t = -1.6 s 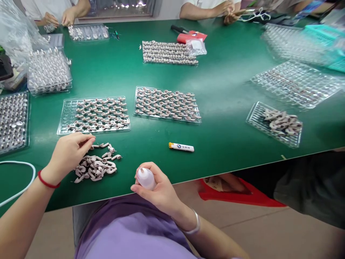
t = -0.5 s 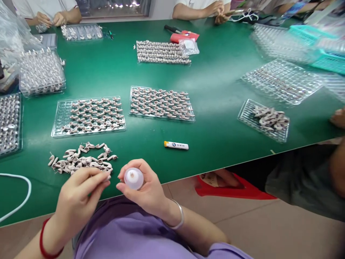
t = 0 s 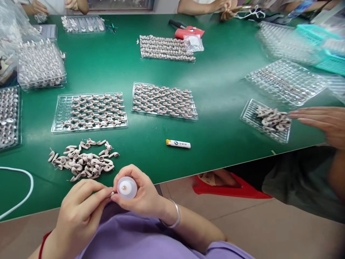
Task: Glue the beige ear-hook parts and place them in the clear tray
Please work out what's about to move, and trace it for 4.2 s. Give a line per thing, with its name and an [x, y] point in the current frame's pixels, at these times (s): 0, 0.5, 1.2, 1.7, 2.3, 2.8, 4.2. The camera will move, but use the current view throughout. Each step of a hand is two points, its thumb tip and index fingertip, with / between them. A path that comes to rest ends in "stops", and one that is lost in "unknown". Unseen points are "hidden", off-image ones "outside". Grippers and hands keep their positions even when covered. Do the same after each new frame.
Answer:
translucent glue bottle: [127, 188] [130, 188] [135, 186] [128, 195] [126, 197] [132, 194] [114, 217]
beige ear-hook part: [112, 194] [113, 195] [95, 193] [94, 190] [94, 189] [94, 190] [105, 198]
left hand: [104, 194]/[114, 194] [103, 197]/[115, 196] [96, 198]/[99, 192] [94, 195]/[97, 188] [95, 195]/[96, 188] [94, 195]/[96, 188] [111, 204]/[112, 213]
right hand: [110, 203]/[118, 182] [111, 208]/[120, 184] [128, 196]/[132, 177] [125, 206]/[122, 184] [125, 205]/[120, 185] [128, 204]/[126, 183] [116, 204]/[113, 204]

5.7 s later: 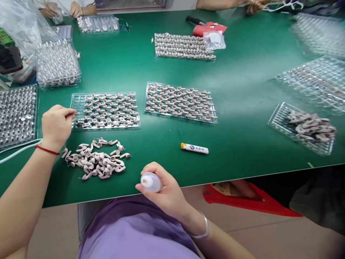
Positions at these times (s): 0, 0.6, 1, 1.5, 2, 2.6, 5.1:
translucent glue bottle: [151, 182] [152, 182] [152, 182] [150, 181] [135, 194] [137, 186] hidden
beige ear-hook part: [95, 143] [95, 143] [96, 142] [110, 169] [121, 199] [119, 196] hidden
left hand: [75, 110]/[73, 111] [90, 126]/[88, 126] [97, 145]/[98, 146] [108, 175]/[111, 171] [119, 202]/[118, 217] [115, 200]/[121, 198] unknown
right hand: [138, 185]/[144, 180] [139, 185]/[145, 179] [139, 185]/[145, 179] [137, 189]/[142, 174] [125, 207]/[127, 187] [128, 209]/[131, 181] unknown

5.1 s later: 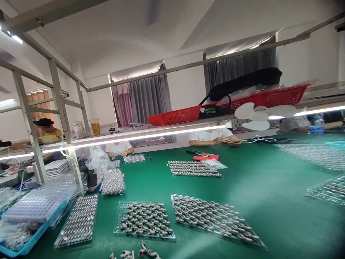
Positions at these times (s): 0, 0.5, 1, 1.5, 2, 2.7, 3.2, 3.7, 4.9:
beige ear-hook part: hidden hidden outside outside outside outside outside outside [135, 206]

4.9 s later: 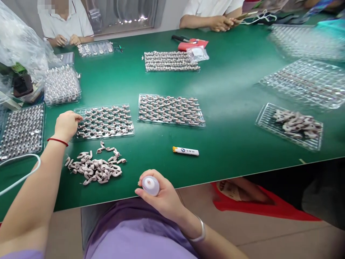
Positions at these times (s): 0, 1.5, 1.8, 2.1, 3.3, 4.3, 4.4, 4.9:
translucent glue bottle: [150, 186] [135, 178] [136, 186] [137, 186] [136, 202] [129, 217] [126, 217] [124, 216]
beige ear-hook part: [109, 149] [122, 181] [124, 192] [124, 194] [107, 192] [114, 204] [116, 204] [116, 201]
left hand: [85, 119]/[82, 116] [117, 184]/[123, 182] [116, 191]/[125, 191] [115, 195]/[123, 193] [105, 197]/[107, 192] [117, 212]/[119, 213] [120, 210]/[122, 215] [121, 208]/[123, 211]
right hand: [137, 190]/[142, 184] [121, 189]/[127, 175] [123, 200]/[128, 184] [124, 206]/[128, 182] [136, 212]/[133, 191] [129, 209]/[124, 200] [127, 207]/[122, 205] [128, 204]/[123, 205]

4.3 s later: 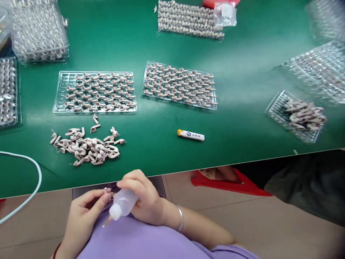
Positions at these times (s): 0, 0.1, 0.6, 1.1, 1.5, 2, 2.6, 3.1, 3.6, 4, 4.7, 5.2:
translucent glue bottle: [123, 203] [120, 202] [118, 200] [119, 199] [156, 167] [155, 169] [158, 167] [158, 165] [143, 168] [136, 176] [133, 179] [131, 188]
beige ear-hook part: [107, 191] [109, 190] [109, 186] [110, 185] [108, 183] [55, 73] [66, 75] [70, 81] stops
beige ear-hook part: [95, 119] [95, 119] [95, 119] [95, 119] [95, 119] [95, 119] [95, 119] [92, 116] [121, 170] [120, 189] [98, 179] [98, 177]
left hand: [110, 196]/[111, 196] [113, 194]/[114, 197] [114, 190]/[115, 192] [115, 190]/[115, 191] [108, 188]/[110, 184] [56, 77]/[59, 79] [74, 78]/[71, 84] [90, 118]/[93, 121] [115, 168]/[118, 169] [120, 191]/[123, 194] [99, 184]/[100, 178] [97, 183]/[98, 178]
right hand: [123, 193]/[118, 186] [120, 191]/[116, 190] [121, 188]/[117, 190] [123, 188]/[117, 189] [139, 169]/[147, 162] [141, 166]/[148, 161] [143, 165]/[151, 159] [143, 163]/[150, 159] [126, 176]/[132, 161] [121, 194]/[126, 172] [128, 191]/[131, 170] [127, 197]/[124, 179]

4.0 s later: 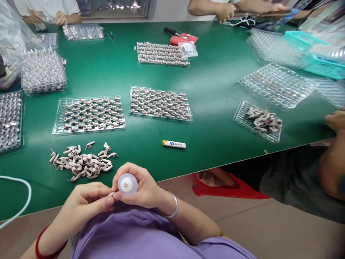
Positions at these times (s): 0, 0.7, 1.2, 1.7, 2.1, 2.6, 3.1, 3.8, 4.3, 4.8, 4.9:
translucent glue bottle: [127, 185] [126, 189] [125, 197] [125, 197] [124, 198] [124, 199] [129, 191] [125, 194] [125, 195] [126, 186] [133, 179]
beige ear-hook part: [112, 194] [96, 191] [95, 189] [95, 190] [92, 192] [93, 193] [97, 197] [115, 213] [116, 214] [115, 206] [104, 187]
left hand: [115, 200]/[118, 204] [96, 197]/[98, 192] [95, 195]/[96, 192] [97, 197]/[97, 194] [94, 198]/[95, 192] [94, 198]/[93, 192] [97, 205]/[99, 198] [114, 218]/[122, 213] [114, 218]/[123, 214] [115, 209]/[119, 204] [108, 189]/[109, 183]
right hand: [114, 201]/[119, 183] [123, 201]/[124, 181] [122, 208]/[118, 188] [123, 207]/[119, 188] [122, 208]/[118, 189] [122, 207]/[116, 189] [122, 205]/[122, 180] [118, 216]/[118, 193] [119, 218]/[117, 197] [122, 205]/[119, 186] [128, 193]/[126, 174]

